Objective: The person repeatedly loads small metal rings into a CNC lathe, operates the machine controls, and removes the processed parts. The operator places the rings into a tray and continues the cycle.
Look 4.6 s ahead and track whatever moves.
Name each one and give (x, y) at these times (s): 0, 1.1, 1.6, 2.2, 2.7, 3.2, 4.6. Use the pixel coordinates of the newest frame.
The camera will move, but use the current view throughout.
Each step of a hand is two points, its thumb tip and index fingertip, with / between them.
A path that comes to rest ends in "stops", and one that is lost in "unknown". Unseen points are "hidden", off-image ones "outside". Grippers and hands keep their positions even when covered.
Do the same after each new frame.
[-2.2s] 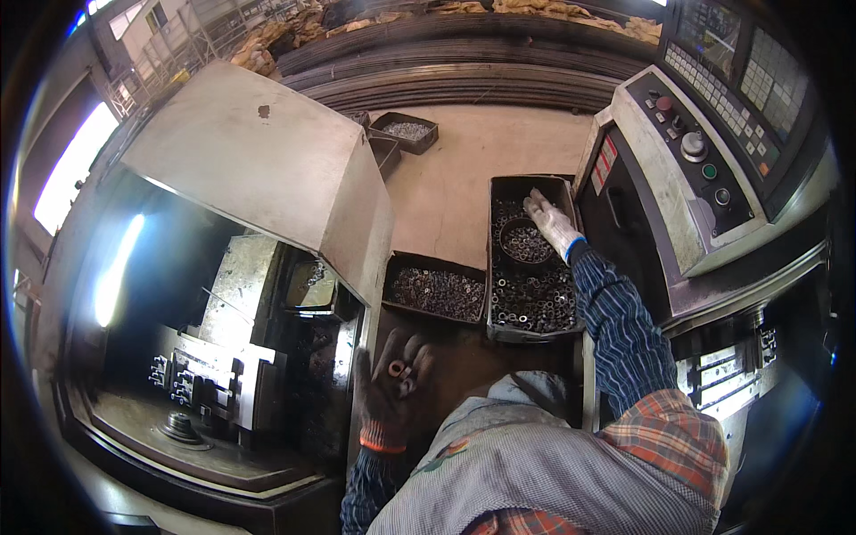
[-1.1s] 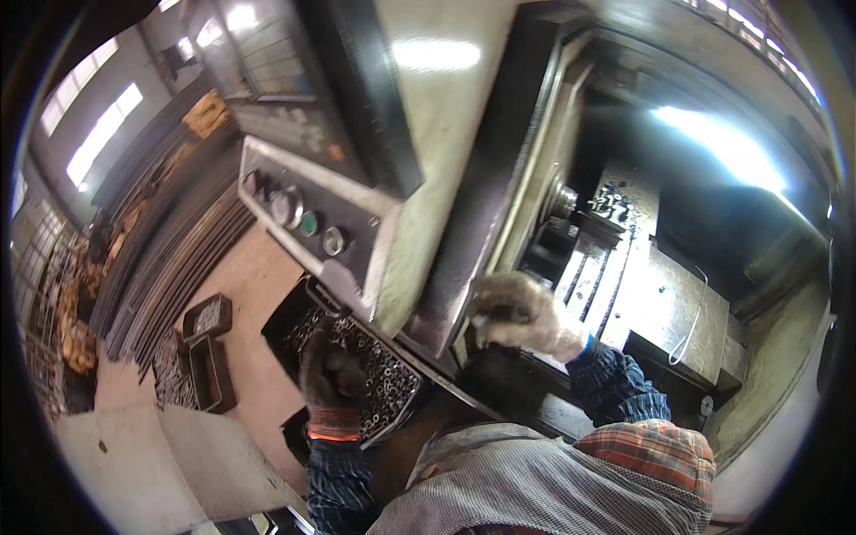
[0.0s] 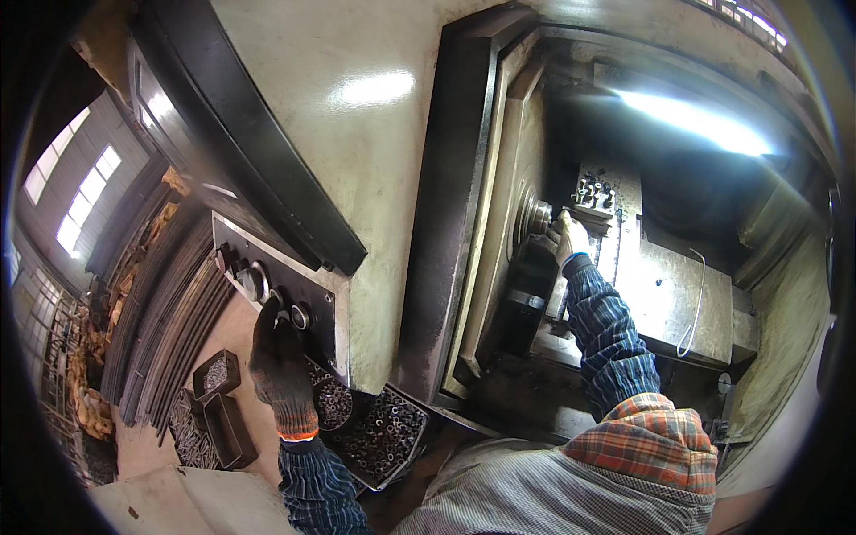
small metal ring: (552, 217) hidden hidden hidden hidden outside hidden
left hand: (287, 332)/(273, 304) (289, 328)/(274, 301) (296, 334)/(277, 305) (319, 347)/(300, 307) (335, 425)/(309, 398) unknown
right hand: (564, 211)/(558, 214) (538, 223)/(550, 216) (527, 232)/(548, 214) (570, 225)/(565, 215) (535, 305)/(515, 299) outside unknown

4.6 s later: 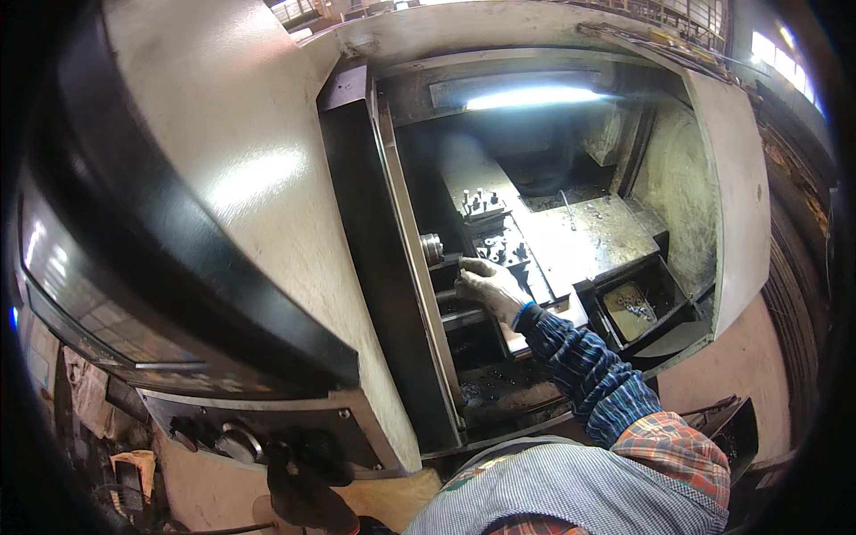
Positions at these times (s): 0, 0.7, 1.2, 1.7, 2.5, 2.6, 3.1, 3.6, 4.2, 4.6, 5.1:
small metal ring: (461, 265) (448, 253) (439, 246) (439, 247) (444, 249) (444, 249) hidden hidden hidden hidden hidden
small metal ring: (440, 247) (439, 252) hidden hidden hidden (496, 351) (619, 428) hidden hidden hidden hidden
left hand: (294, 457)/(270, 445) (280, 477)/(266, 468) (290, 467)/(265, 466) (285, 474)/(268, 469) (321, 458)/(302, 448) (324, 458)/(305, 446) (384, 455)/(359, 431) (629, 428)/(641, 423) (740, 453)/(739, 469) unknown
right hand: (465, 273)/(460, 263) (447, 238)/(447, 239) (433, 251)/(440, 247) (427, 255)/(439, 246) (457, 309)/(456, 306) (484, 331)/(479, 330) (626, 403)/(616, 410) (738, 451)/(743, 441) (708, 502)/(724, 485) unknown

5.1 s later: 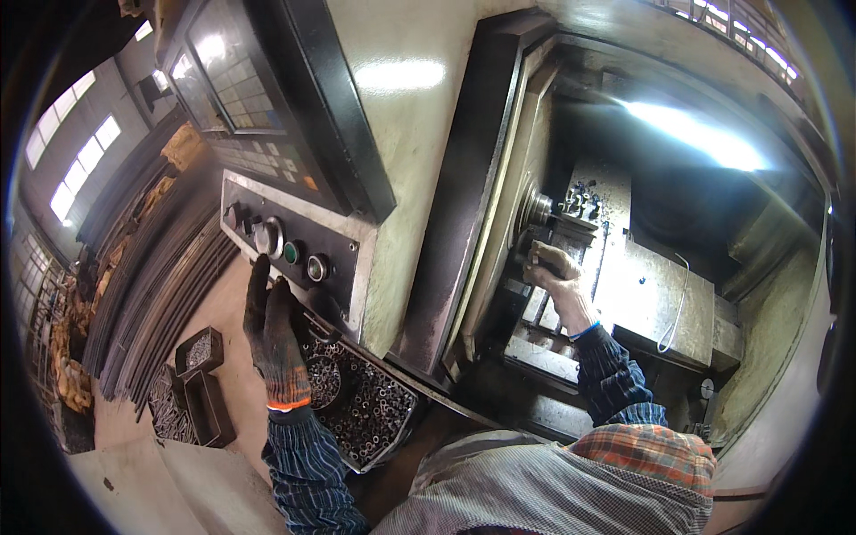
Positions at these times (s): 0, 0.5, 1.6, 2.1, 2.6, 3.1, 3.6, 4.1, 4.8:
small metal ring: (534, 257) (546, 232) hidden hidden (548, 225) (547, 218) stops
left hand: (278, 290)/(269, 266) (299, 286)/(288, 258) (302, 288)/(288, 257) (296, 291)/(283, 258) (297, 289)/(282, 266) (295, 294)/(283, 266) (296, 294)/(281, 267) (294, 289)/(280, 263) (323, 314)/(311, 272)
right hand: (535, 267)/(536, 247) (550, 228)/(548, 226) (558, 209)/(550, 212) (560, 210)/(552, 213) (555, 214)/(553, 218) (549, 213)/(544, 215) (529, 217)/(548, 216) (524, 224)/(549, 214) (560, 196)/(551, 209)

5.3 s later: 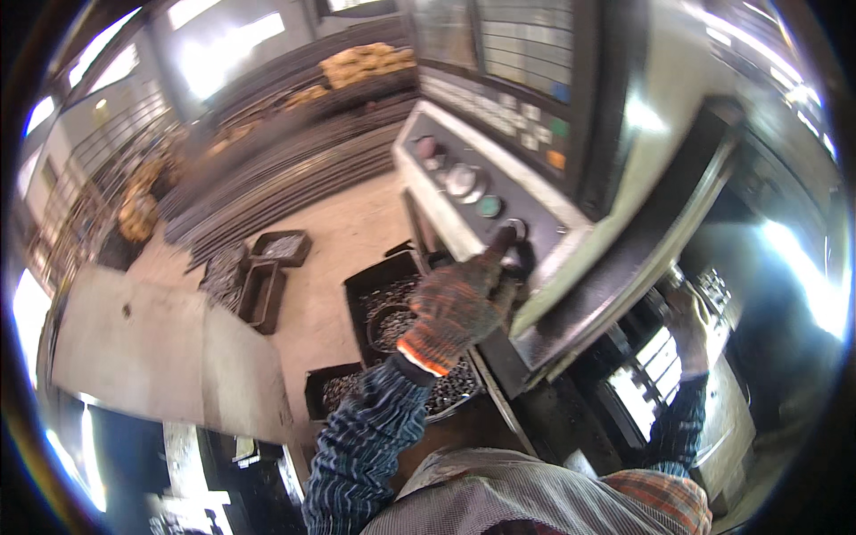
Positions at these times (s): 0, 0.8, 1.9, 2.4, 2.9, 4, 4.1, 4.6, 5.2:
small metal ring: hidden (232, 477) hidden hidden hidden outside outside outside outside
left hand: (507, 281)/(506, 236) outside unknown
right hand: (682, 301)/(683, 287) (236, 460)/(234, 465) outside unknown

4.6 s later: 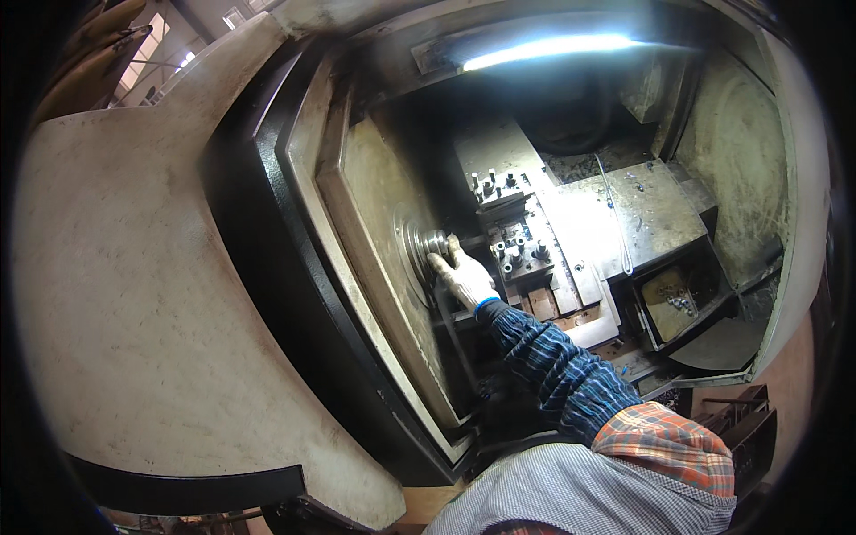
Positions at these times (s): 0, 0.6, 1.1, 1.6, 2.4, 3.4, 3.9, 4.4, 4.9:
left hand: (299, 489)/(269, 480) (303, 495)/(276, 485) (311, 500)/(288, 491) (314, 510)/(299, 497) (673, 488)/(680, 481) unknown
right hand: (434, 257)/(455, 240) (431, 250)/(456, 232) (442, 280)/(461, 267) (587, 391)/(583, 384) (758, 474)/(763, 466) unknown

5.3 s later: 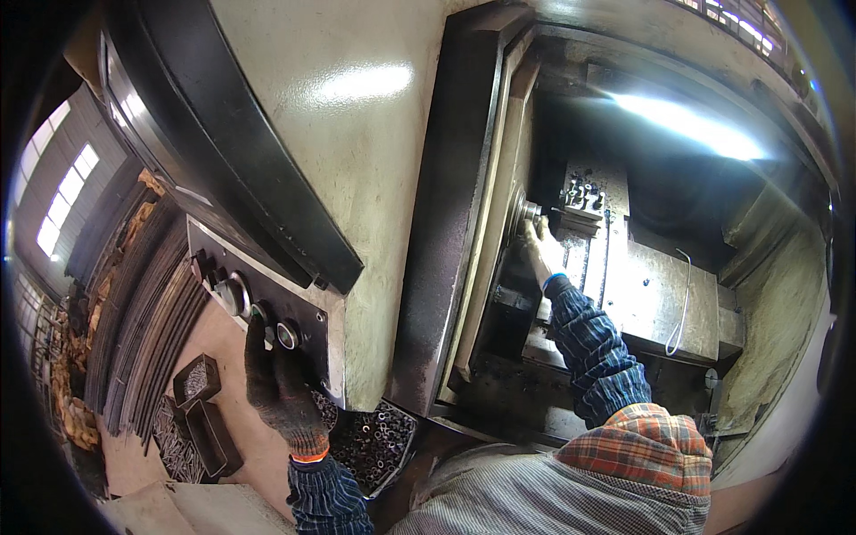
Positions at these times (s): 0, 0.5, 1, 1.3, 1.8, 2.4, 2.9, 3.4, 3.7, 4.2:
left hand: (279, 349)/(260, 317) (296, 366)/(277, 333) (302, 372)/(282, 336) (301, 367)/(281, 331) (328, 403)/(303, 371) outside unknown
right hand: (529, 223)/(541, 216) (527, 237)/(545, 215) (556, 199)/(555, 194) (542, 168)/(536, 152) (552, 181)/(545, 179) (350, 496)/(334, 474) unknown

